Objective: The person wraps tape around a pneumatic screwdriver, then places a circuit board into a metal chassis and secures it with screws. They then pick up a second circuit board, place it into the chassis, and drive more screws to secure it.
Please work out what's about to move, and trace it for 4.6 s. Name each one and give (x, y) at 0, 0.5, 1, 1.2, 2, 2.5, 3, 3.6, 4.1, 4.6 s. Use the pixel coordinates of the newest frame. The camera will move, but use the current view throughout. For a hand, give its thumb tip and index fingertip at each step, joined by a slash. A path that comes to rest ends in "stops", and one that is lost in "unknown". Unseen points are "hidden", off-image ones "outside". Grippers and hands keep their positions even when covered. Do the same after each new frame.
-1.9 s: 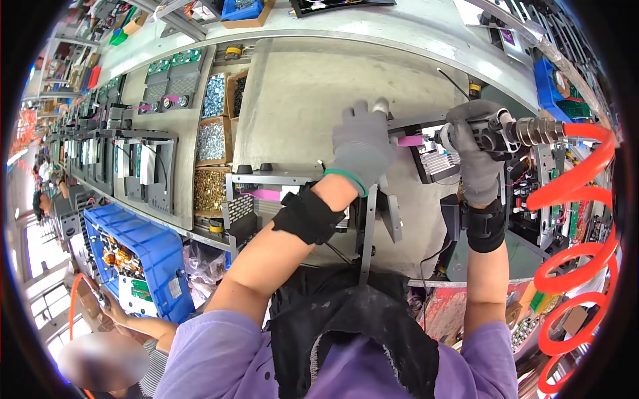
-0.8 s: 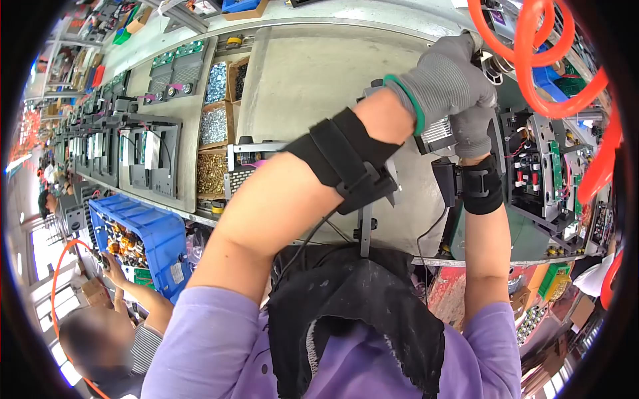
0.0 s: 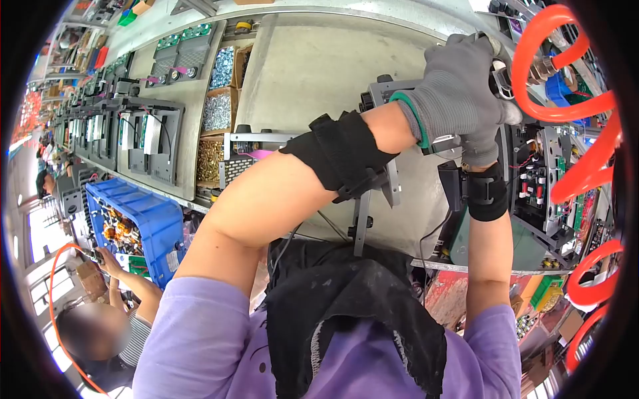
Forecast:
black pneumatic screwdriver with coiled red hose: (499, 80) (482, 93) (501, 105) (503, 93) (496, 82) (495, 80) (500, 83) (499, 77) stops
dark metal chassis with heatsink and circuit board: (434, 146) (434, 146) (446, 124) (448, 119) (448, 110) (445, 110) (445, 110) (450, 110) stops
left hand: (513, 122)/(489, 65) (414, 73)/(421, 30) (402, 99)/(406, 81) (397, 88)/(407, 80) (402, 76)/(409, 65) (301, 34)/(306, 19) (377, 76)/(379, 57) (404, 84)/(406, 62) (402, 77)/(405, 64) (399, 81)/(399, 54)
right hand: (460, 81)/(464, 72) (453, 82)/(460, 71) (473, 83)/(483, 64) (472, 78)/(477, 60) (467, 67)/(467, 57) (466, 67)/(467, 57) (467, 69)/(470, 56) (467, 66)/(470, 55) (464, 62)/(469, 52) (463, 60)/(467, 41)

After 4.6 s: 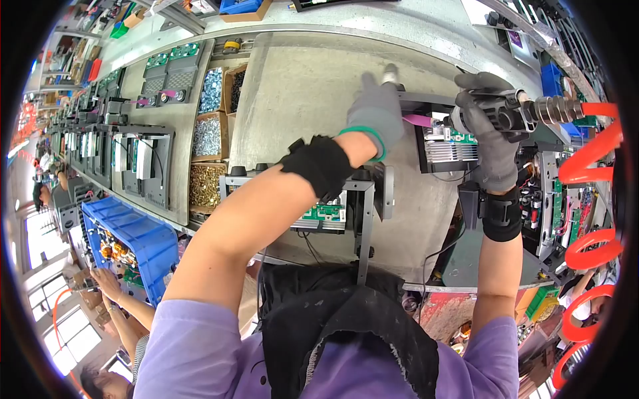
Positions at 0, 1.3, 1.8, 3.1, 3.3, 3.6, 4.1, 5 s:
black pneumatic screwdriver with coiled red hose: (501, 115) (494, 89) (471, 107) (477, 186) (494, 159) (502, 117) (497, 121) (503, 124)
left hand: (392, 113)/(393, 82) (421, 124)/(404, 75) (526, 124)/(518, 77) (418, 122)/(422, 94) (415, 118)/(421, 97) (418, 118)/(423, 97) (421, 119)/(423, 99) (415, 109)/(424, 92)
right hand: (463, 98)/(469, 75) (463, 85)/(467, 66) (473, 86)/(475, 70) (460, 190)/(484, 168) (472, 154)/(494, 137) (467, 94)/(481, 80) (471, 104)/(487, 90) (479, 105)/(486, 81)

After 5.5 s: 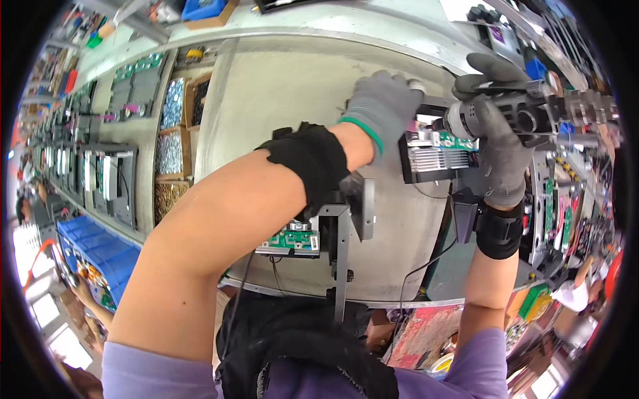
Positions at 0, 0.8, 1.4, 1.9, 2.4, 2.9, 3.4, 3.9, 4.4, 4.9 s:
black pneumatic screwdriver with coiled red hose: (504, 115) (460, 335) (454, 318) hidden hidden hidden hidden hidden hidden hidden
dark metal chassis with heatsink and circuit board: (434, 150) (422, 102) (437, 144) stops
silver long-shaft pneumatic driver: hidden hidden hidden hidden hidden hidden (360, 212) (346, 220) (360, 220) (533, 153)
left hand: (393, 118)/(405, 95) (373, 75)/(382, 47) (415, 109)/(423, 59) (194, 215)/(165, 174) (206, 221)/(188, 190) (198, 227)/(178, 193) (203, 223)/(182, 190) (207, 221)/(189, 189) (207, 223)/(187, 188) (388, 120)/(352, 73)
right hand: (479, 103)/(486, 69) (452, 332)/(453, 327) (447, 318)/(460, 318) (436, 291)/(457, 280) (381, 204)/(398, 166) unknown

